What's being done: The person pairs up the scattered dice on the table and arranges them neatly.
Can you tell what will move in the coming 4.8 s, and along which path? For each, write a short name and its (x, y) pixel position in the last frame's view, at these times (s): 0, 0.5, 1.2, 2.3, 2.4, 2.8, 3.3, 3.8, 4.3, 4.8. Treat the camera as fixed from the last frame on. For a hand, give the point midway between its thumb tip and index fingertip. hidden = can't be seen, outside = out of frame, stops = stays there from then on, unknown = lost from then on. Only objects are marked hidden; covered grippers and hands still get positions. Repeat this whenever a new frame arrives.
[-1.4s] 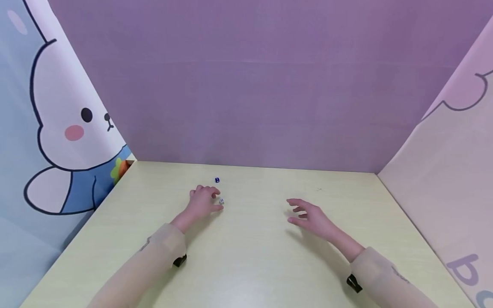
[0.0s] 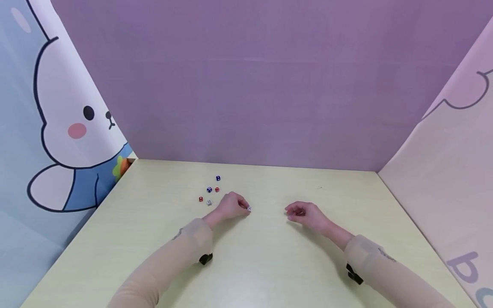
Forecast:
white die: (249, 209) (268, 214) (283, 216) stops
white die: (210, 203) (210, 203) (210, 203) (210, 203) (210, 203) (209, 202) (222, 202) (235, 203) (252, 206) (268, 212)
left hand: (248, 212) (266, 217) (281, 219) (215, 204) (211, 204) (207, 204) (221, 205) (234, 205) (250, 208) (267, 214)

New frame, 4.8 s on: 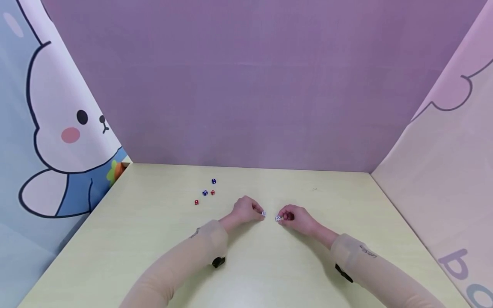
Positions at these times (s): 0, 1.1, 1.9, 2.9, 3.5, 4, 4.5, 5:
white die: (263, 214) (274, 217) stops
blue die: (213, 181) (213, 181) hidden (215, 182) (231, 186) (243, 198) (251, 215) (265, 231)
left hand: (263, 216) (270, 220) (221, 187) (212, 184) (228, 188) (241, 200) (248, 217) (262, 233)
right hand: (277, 221) (278, 221) (278, 221) (278, 222) (278, 222) (278, 222) (282, 224) (282, 233)

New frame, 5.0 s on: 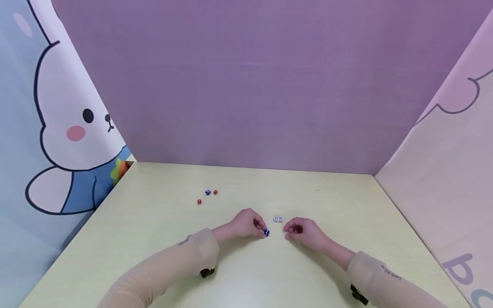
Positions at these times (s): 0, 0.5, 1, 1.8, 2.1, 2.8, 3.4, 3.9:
blue die: (267, 232) (278, 232) (282, 229) stops
blue die: (208, 192) (208, 192) (208, 192) (208, 192) (208, 192) (208, 192) (210, 194) (217, 199)
left hand: (264, 235) (276, 235) (279, 233) (239, 208) (219, 195) (204, 192) (209, 196) (215, 201)

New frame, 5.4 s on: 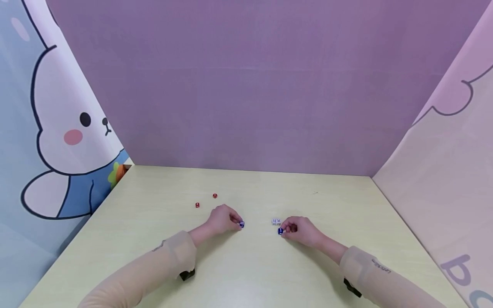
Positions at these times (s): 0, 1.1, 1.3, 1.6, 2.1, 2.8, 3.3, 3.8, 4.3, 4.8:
blue die: (242, 224) (272, 231) stops
red die: (215, 196) (215, 196) (215, 196) (215, 196) (215, 196) (215, 195) (215, 195) (221, 198) (233, 207) (241, 218)
left hand: (240, 226) (271, 233) (273, 233) (274, 233) (266, 224) (219, 192) (213, 196) (220, 200) (231, 210) (239, 220)

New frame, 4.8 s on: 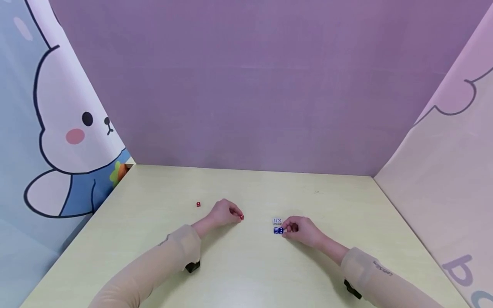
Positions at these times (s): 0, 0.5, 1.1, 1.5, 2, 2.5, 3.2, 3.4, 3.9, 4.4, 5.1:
red die: (242, 217) (250, 229) (264, 240) (276, 243) (282, 240) stops
red die: (199, 204) (199, 204) (199, 204) (199, 204) (199, 204) (199, 204) (199, 204) (199, 204) (199, 204) (198, 204) (212, 204)
left hand: (240, 220) (249, 231) (262, 244) (274, 245) (280, 243) (278, 242) (246, 221) (232, 213) (204, 205) (195, 206) (210, 207)

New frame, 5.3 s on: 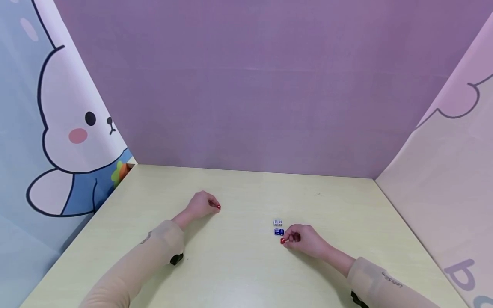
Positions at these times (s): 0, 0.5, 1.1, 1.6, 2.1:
red die: (219, 207) (232, 217) (252, 232) (269, 240) (277, 240)
left hand: (217, 209) (232, 220) (252, 236) (269, 243) (276, 243)

